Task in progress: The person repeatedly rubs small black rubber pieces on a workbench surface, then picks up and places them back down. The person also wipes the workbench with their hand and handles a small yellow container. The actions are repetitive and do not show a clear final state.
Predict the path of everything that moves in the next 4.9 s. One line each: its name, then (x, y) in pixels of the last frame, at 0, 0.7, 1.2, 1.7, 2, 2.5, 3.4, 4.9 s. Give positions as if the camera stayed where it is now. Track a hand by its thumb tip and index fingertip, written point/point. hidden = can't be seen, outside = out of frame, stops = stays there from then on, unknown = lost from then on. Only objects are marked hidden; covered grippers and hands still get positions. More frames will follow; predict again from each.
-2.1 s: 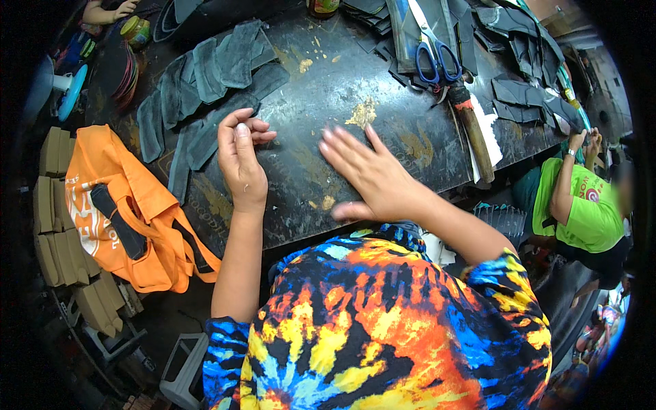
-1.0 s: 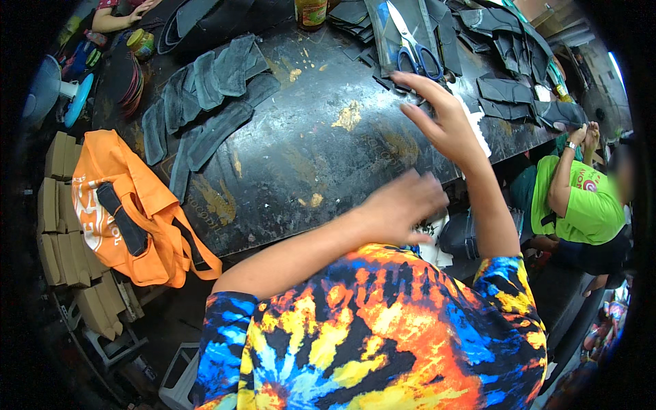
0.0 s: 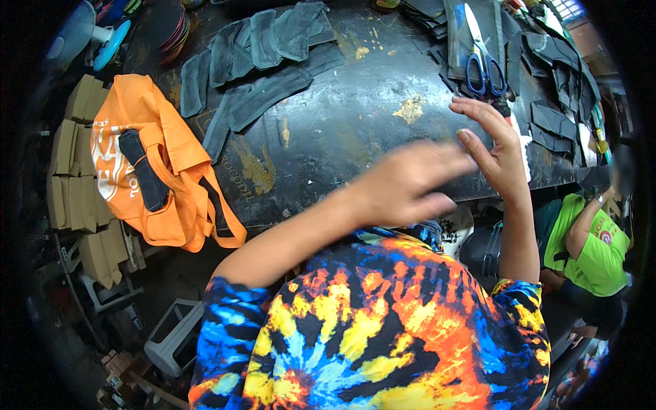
left hand: (446, 208)/(467, 164) (419, 125)/(424, 107) (374, 102)/(376, 82) (416, 119)/(418, 108) (426, 115)/(430, 126) (444, 140)/(450, 117) (421, 110)/(418, 114) (424, 119)/(424, 112)
right hand: (462, 133)/(456, 108) (437, 97)/(450, 103) (385, 155)/(385, 102) (496, 139)/(417, 114) (408, 191)/(414, 109) (454, 186)/(444, 108) (504, 134)/(427, 116) (514, 119)/(439, 79)

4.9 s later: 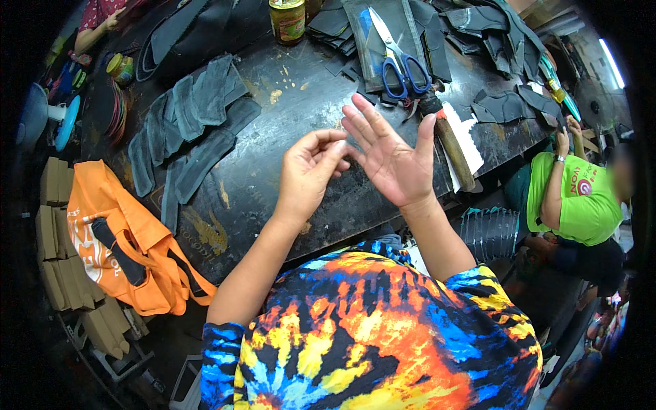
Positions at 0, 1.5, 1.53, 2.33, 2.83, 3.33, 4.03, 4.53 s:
blue-handled scissors: (397, 56) (397, 56) (397, 56) (399, 50) (409, 33) (397, 52) stops
curved black rubber piece: (203, 162) (203, 162) (203, 162) (203, 162) (203, 162) (220, 157) (238, 190) (254, 141)
flat black rubber piece: (240, 116) (240, 116) (240, 116) (240, 116) (240, 116) (240, 116) (253, 134) (242, 146)
left hand: (346, 145)/(347, 136) (382, 178)/(385, 155) (370, 162)/(368, 135) (339, 204)/(336, 201) (249, 184)/(243, 170) (219, 165)/(208, 147) (240, 184)/(238, 168) (181, 169)/(176, 155)
right hand: (440, 114)/(354, 99) (456, 110)/(379, 88) (441, 118)/(371, 90) (391, 56)/(404, 38) (406, 33)/(411, 19) (373, 91)/(380, 82) (276, 112)/(274, 91) (276, 110)/(268, 86)

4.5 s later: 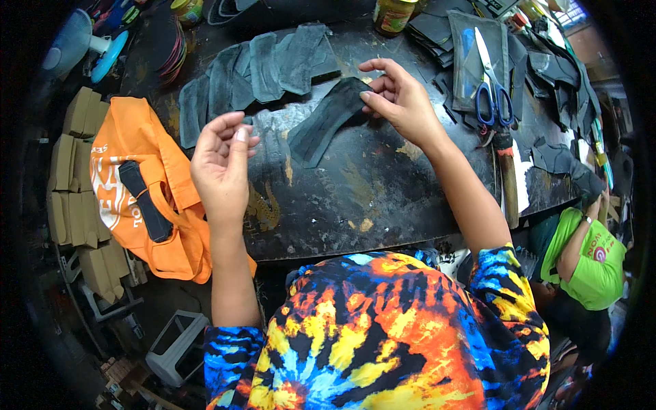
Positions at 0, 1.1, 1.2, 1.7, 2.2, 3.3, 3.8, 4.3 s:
curved black rubber piece: (330, 121) (329, 127) (329, 128) (371, 167) (387, 138) (407, 112) stops
flat black rubber piece: (318, 123) (319, 123) (319, 124) (363, 169) (382, 140) (406, 98) stops
narrow black rubber piece: (219, 162) (219, 162) (231, 141) (323, 138) (374, 132) (406, 98) stops
bunch of black rubber pieces: (249, 75) (249, 75) (249, 75) (249, 75) (249, 75) (256, 74) (264, 75) (261, 71)
left hand: (248, 130)/(244, 113) (279, 130)/(278, 122) (228, 146)/(215, 126) (317, 139)/(322, 117) (377, 144)/(362, 110) (231, 71)/(239, 59) (242, 70)/(257, 63) (220, 63)/(232, 54)
right hand: (363, 97)/(359, 70) (358, 110)/(351, 68) (359, 113)/(351, 73) (379, 136)/(360, 75) (387, 100)/(404, 42) (293, 67)/(255, 39) (288, 82)/(248, 60) (332, 44)/(331, 7)

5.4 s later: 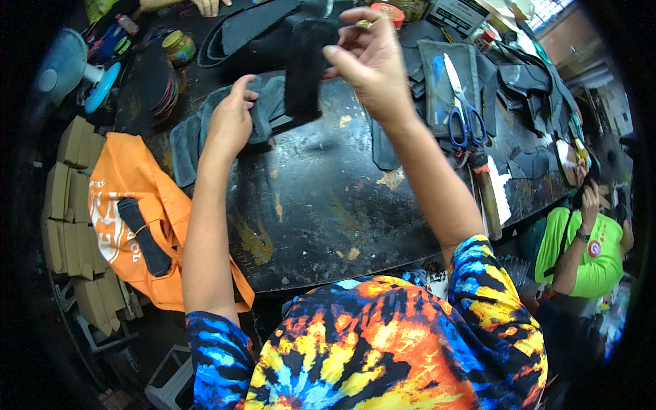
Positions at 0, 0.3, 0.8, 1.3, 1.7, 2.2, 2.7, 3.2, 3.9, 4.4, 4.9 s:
curved black rubber piece: (305, 70) (403, 122) (391, 134) stops
bunch of black rubber pieces: (258, 108) (264, 105) (257, 109) (253, 110) (273, 121) (279, 123) (289, 122) (336, 163) (406, 163) (494, 168) (467, 154)
pair of black rubber pieces: hidden hidden hidden hidden hidden hidden hidden (300, 182) (275, 213) (287, 218) (287, 218)
wide-ended black rubber piece: hidden hidden hidden hidden hidden hidden hidden hidden (320, 195) (419, 205) (377, 186)
left hand: (240, 105)/(253, 77) (234, 101)/(239, 78) (224, 90)/(226, 70) (222, 115)/(197, 94) (232, 125)/(214, 100) (244, 130)/(225, 104) (267, 137)/(238, 107) (283, 172)/(251, 135) (258, 203)/(238, 148) (265, 186)/(248, 153) (367, 158)/(390, 137)
right hand: (326, 54)/(344, 19) (395, 87)/(402, 43) (342, 99)/(340, 77) (289, 105)/(293, 68) (322, 102)/(337, 63) (315, 97)/(344, 67) (305, 100)/(352, 52) (366, 143)/(405, 87) (424, 158)/(456, 106) (514, 166)/(537, 101) (482, 157)/(511, 93)

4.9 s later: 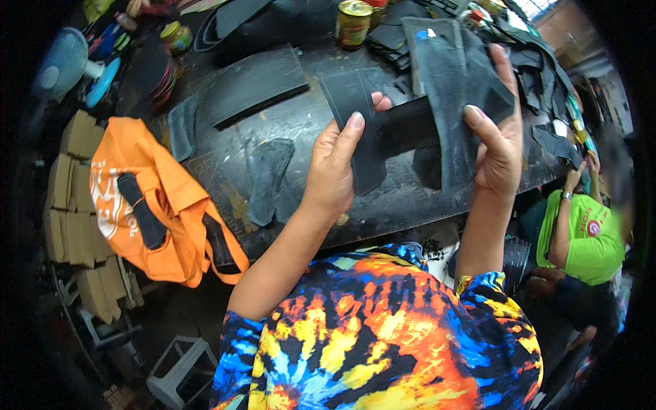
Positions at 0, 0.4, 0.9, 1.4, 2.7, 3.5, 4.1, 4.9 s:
bunch of black rubber pieces: (453, 113) (470, 104) (400, 120) (370, 106) (372, 130) (373, 153) (364, 147) (380, 142)
wide-ended black rubber piece: (355, 131) (160, 153) (263, 165) stops
short black rubber piece: hidden hidden hidden (404, 78) (402, 101) (397, 111) (394, 119) (411, 118)
left hand: (350, 116)/(375, 100) (194, 146)/(171, 107) (304, 158)/(277, 115) (353, 118)/(351, 95) (368, 142)/(367, 128) (370, 156)/(371, 123) (351, 151)/(346, 111) (365, 149)/(356, 111)
right hand: (466, 110)/(494, 53) (491, 101)/(517, 74) (407, 118)/(432, 58) (381, 102)/(408, 55) (415, 107)/(469, 59) (383, 118)/(365, 54) (473, 130)/(481, 87) (451, 165)/(463, 115)

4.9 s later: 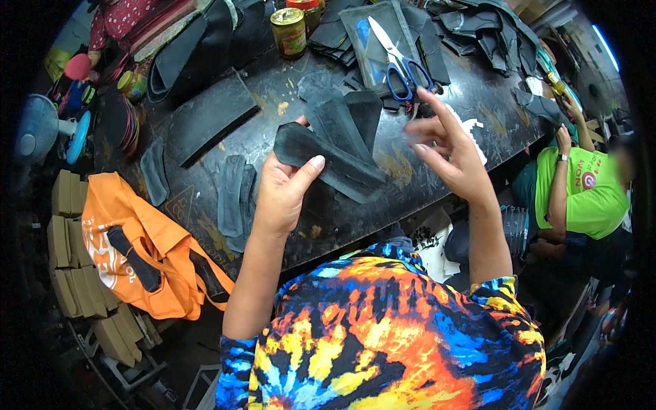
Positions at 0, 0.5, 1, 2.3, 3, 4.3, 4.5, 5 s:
bunch of black rubber pieces: (336, 147) (310, 167) (291, 163) (281, 184) (306, 151) (322, 114) (322, 114) hidden
pair of black rubber pieces: (242, 210) (242, 210) (242, 210) (242, 210) (242, 210) (257, 226) (259, 221) (314, 114)
wide-ended black rubber piece: (231, 195) (231, 195) (231, 195) (231, 195) (231, 195) (267, 211) (271, 208) (305, 106)
short black rubber piece: (364, 115) (374, 114) (336, 106) hidden hidden hidden hidden hidden
left hand: (321, 158)/(307, 121) (295, 176)/(283, 147) (282, 173)/(266, 142) (269, 171)/(248, 143) (263, 161)/(237, 128) (262, 199)/(246, 183) (264, 195)/(250, 187) (175, 154)/(156, 145)
right hand: (416, 152)/(418, 98) (384, 92)/(401, 44) (319, 94)/(319, 47) (329, 95)/(337, 43) (325, 158)/(312, 86) (292, 213)/(281, 156) (290, 210)/(303, 137) (335, 118)/(338, 52)

